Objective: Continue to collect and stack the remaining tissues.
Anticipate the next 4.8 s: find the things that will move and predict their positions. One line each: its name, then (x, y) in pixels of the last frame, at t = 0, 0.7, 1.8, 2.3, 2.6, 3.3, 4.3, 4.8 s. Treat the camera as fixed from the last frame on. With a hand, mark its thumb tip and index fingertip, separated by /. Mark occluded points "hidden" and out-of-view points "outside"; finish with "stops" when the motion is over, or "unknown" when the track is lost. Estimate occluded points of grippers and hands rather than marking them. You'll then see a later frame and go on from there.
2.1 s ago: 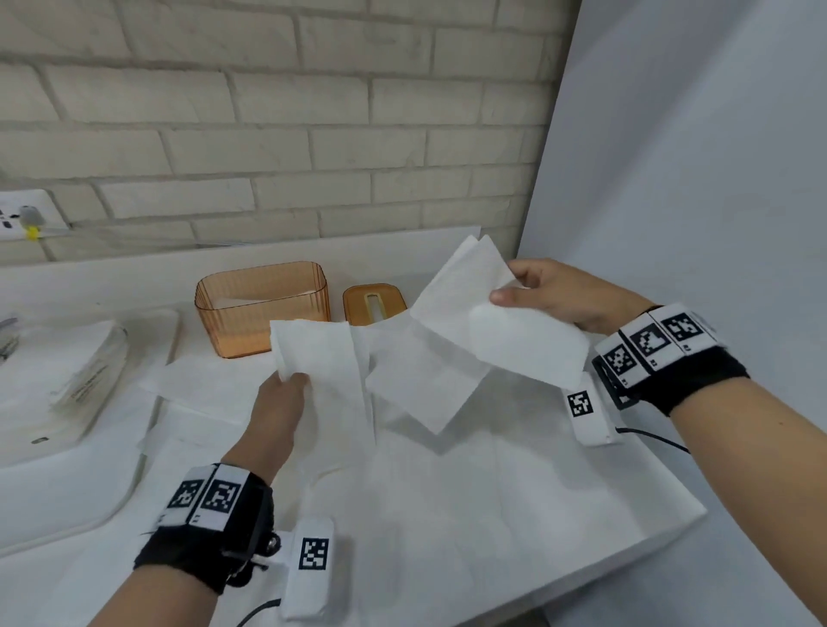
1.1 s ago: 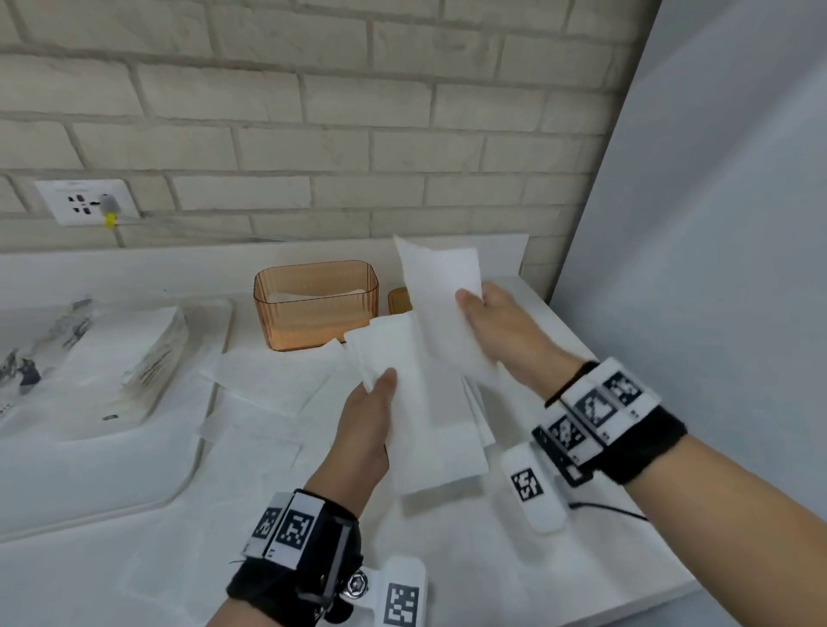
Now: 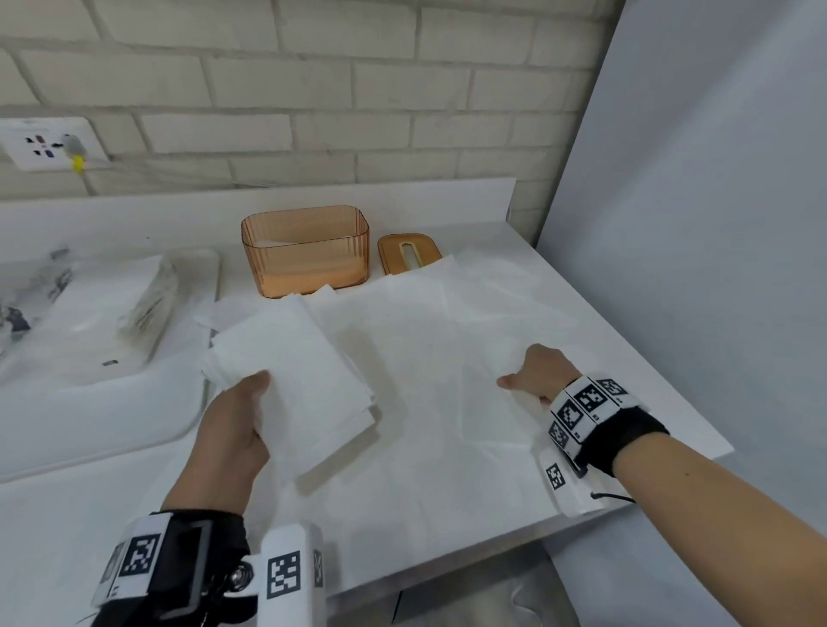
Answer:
stack of white tissues: (295, 384) (265, 406) (318, 414) (373, 352) (379, 330) (381, 319) (353, 331) (406, 323)
white tissue: (498, 394) (420, 332) (333, 312) hidden hidden hidden hidden hidden
white tissue: hidden hidden hidden hidden (487, 275) (488, 243) (475, 298) (419, 242)
left hand: (277, 373)/(277, 355) (246, 396)/(249, 387) (282, 362)/(292, 353) (351, 330)/(350, 319) (355, 317)/(354, 308) (364, 307)/(362, 305) (336, 323)/(338, 318) (380, 301)/(377, 294)
right hand: (498, 382)/(528, 383) (416, 339)/(420, 342) (348, 271)/(344, 272) (393, 290)/(412, 316) (492, 263)/(506, 274) (490, 237)/(493, 231) (476, 284)/(481, 276) (430, 217)/(425, 220)

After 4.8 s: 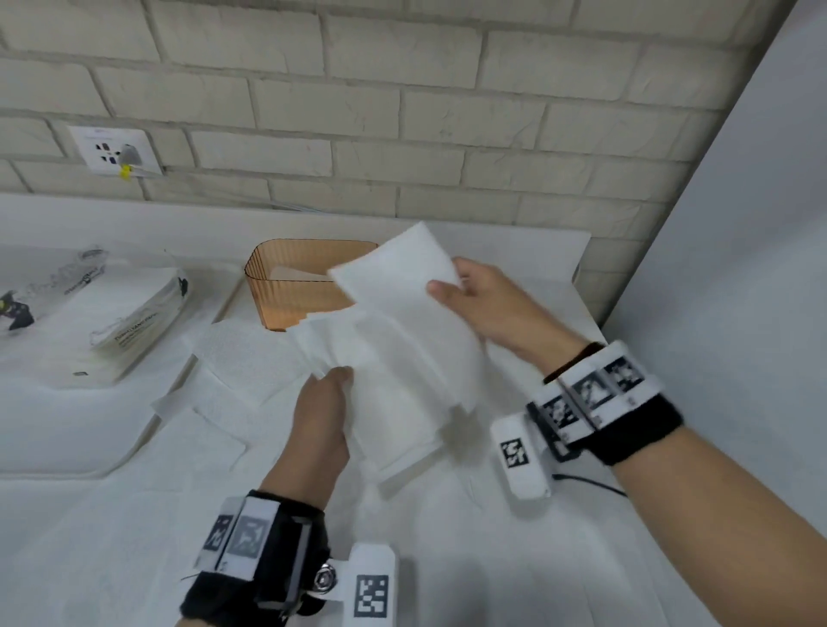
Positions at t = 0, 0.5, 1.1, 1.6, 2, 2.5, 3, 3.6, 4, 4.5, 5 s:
stack of white tissues: (381, 401) (355, 419) (207, 467) (220, 467) (262, 457) (374, 496) (332, 444) (346, 451) (429, 492) (334, 443) (244, 424)
white tissue: hidden hidden (421, 492) (422, 483) (467, 441) hidden hidden hidden hidden hidden hidden
white tissue: hidden hidden hidden hidden hidden hidden (608, 558) (639, 550) (497, 380) hidden hidden
left hand: (352, 369)/(358, 357) (325, 396)/(333, 378) (185, 446)/(199, 429) (205, 445)/(221, 422) (241, 432)/(253, 411) (357, 445)/(364, 427) (316, 414)/(324, 392) (330, 420)/(335, 402) (407, 424)/(423, 417) (305, 416)/(304, 402) (221, 406)/(225, 392)
right hand: (428, 281)/(427, 282) (392, 358)/(408, 372) (432, 528)/(466, 494) (435, 519)/(468, 478) (471, 411)/(475, 404) (394, 448)/(421, 482) (608, 582)/(674, 584) (660, 530)/(690, 547) (532, 394)/(537, 398) (482, 394)/(501, 410) (492, 405)/(511, 398)

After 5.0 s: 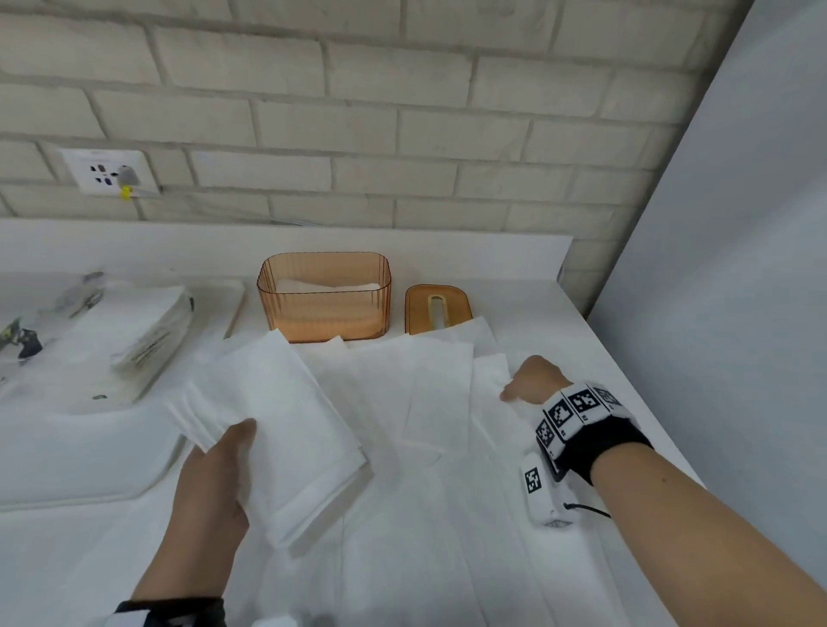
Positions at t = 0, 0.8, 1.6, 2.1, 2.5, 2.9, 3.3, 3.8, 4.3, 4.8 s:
stack of white tissues: (278, 433) (242, 429) (314, 403) (325, 451) (333, 452) (327, 451) (176, 471) (240, 468) (291, 444) (344, 434)
white tissue: (495, 394) (437, 306) (327, 286) (339, 312) (308, 352) hidden hidden hidden hidden hidden
white tissue: hidden hidden hidden hidden hidden hidden (437, 392) (429, 375) (525, 361) (546, 388)
left hand: (257, 417)/(255, 404) (214, 408)/(216, 394) (295, 361)/(306, 354) (292, 387)/(315, 372) (298, 400)/(313, 389) (300, 435)/(308, 406) (152, 458)/(162, 430) (221, 453)/(231, 432) (272, 429)/(275, 405) (330, 420)/(334, 404)
right hand: (502, 399)/(518, 391) (436, 274)/(428, 282) (330, 256)/(317, 266) (333, 270)/(338, 276) (309, 328)/(309, 342) (318, 387)/(349, 412) (431, 390)/(463, 393) (440, 385)/(449, 386) (531, 348)/(537, 352) (545, 389)/(568, 373)

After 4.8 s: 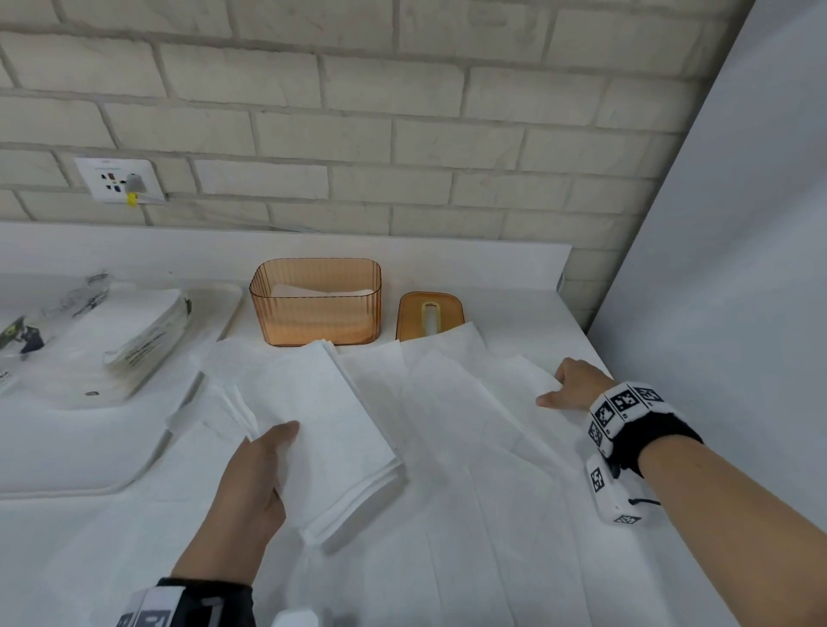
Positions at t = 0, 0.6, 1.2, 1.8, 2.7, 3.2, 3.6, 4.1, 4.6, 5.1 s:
stack of white tissues: (320, 437) (346, 436) (314, 459) (122, 499) (100, 517) (89, 520) (173, 467) (113, 440) (98, 469) (121, 481)
white tissue: (536, 398) (552, 358) hidden hidden hidden hidden hidden hidden hidden hidden
white tissue: hidden hidden hidden (248, 375) (255, 372) (248, 333) (161, 382) hidden hidden hidden
left hand: (306, 422)/(312, 406) (333, 419)/(339, 410) (278, 413)/(296, 408) (73, 492)/(83, 469) (51, 506)/(65, 482) (39, 510)/(55, 485) (111, 435)/(133, 414) (84, 439)/(85, 407) (67, 465)/(79, 430) (90, 477)/(104, 439)
right hand: (534, 399)/(560, 384) (553, 339)/(553, 330) (318, 394)/(338, 384) (270, 362)/(293, 365) (283, 375)/(299, 345) (269, 335)/(278, 324) (208, 370)/(211, 354) (290, 496)/(323, 507) (285, 527)/(277, 540) (269, 547)/(331, 513)

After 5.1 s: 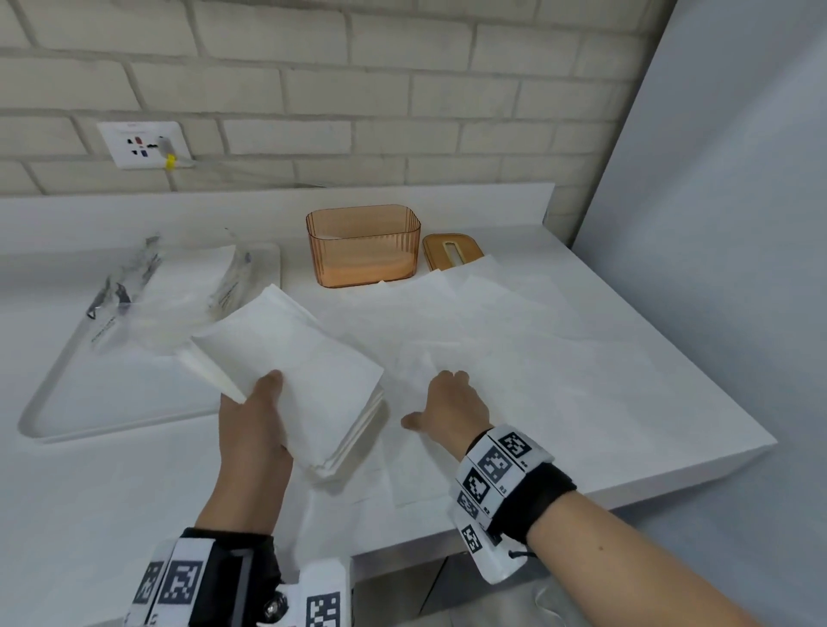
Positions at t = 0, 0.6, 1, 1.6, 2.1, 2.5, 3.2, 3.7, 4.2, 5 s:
stack of white tissues: (295, 375) (282, 373) (308, 367) (429, 325) (404, 283) (423, 306) (454, 262) (449, 281) (439, 273) (444, 303)
white tissue: (420, 407) (435, 389) (500, 306) (468, 266) (491, 297) (490, 250) hidden hidden hidden hidden
left hand: (277, 370)/(267, 348) (266, 368)/(256, 348) (291, 357)/(282, 339) (406, 301)/(415, 292) (399, 281)/(391, 270) (409, 282)/(409, 278) (458, 256)/(440, 246) (467, 288)/(458, 266) (446, 267)/(438, 251) (444, 320)/(426, 299)
right hand: (404, 417)/(438, 391) (434, 358)/(445, 350) (505, 288)/(500, 284) (482, 250)/(471, 240) (516, 255)/(505, 259) (490, 206)/(480, 217) (465, 265)/(461, 235) (454, 307)/(448, 262) (446, 291)/(442, 247) (468, 299)/(461, 273)

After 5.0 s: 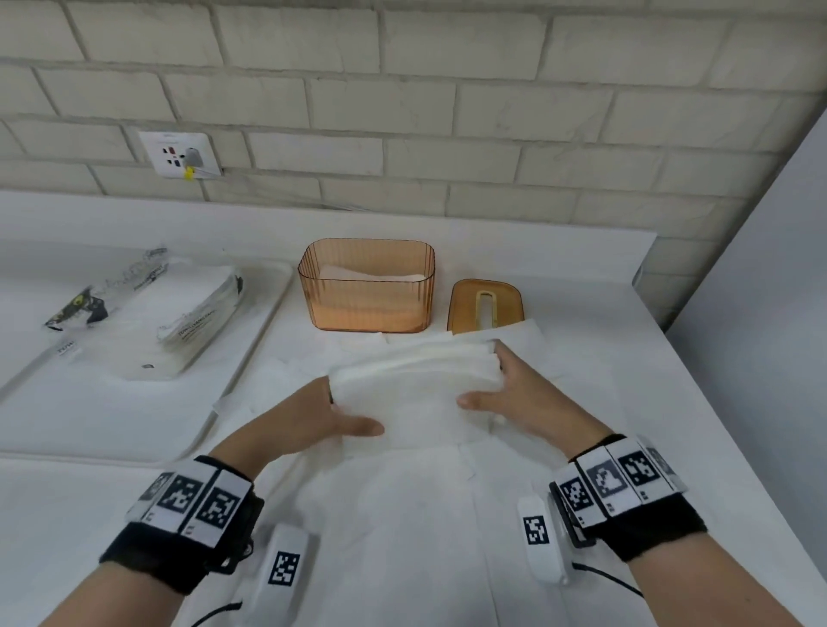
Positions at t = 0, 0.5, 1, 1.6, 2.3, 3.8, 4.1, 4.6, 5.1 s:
stack of white tissues: (416, 392) (416, 381) (405, 301) (414, 330) (420, 339) (428, 366) (426, 350) (439, 323) (429, 340)
left hand: (396, 424)/(392, 382) (388, 404)/(383, 370) (390, 345)/(386, 326) (415, 351)/(407, 317) (429, 364)/(427, 312) (395, 377)/(388, 354) (396, 359)/(387, 327) (432, 330)/(428, 313) (436, 354)/(432, 334)
right hand: (451, 393)/(462, 350) (460, 382)/(464, 345) (456, 324)/(437, 330) (424, 347)/(424, 318) (425, 358)/(419, 310) (466, 370)/(468, 338) (469, 331)/(465, 302) (446, 333)/(472, 279) (436, 359)/(453, 301)

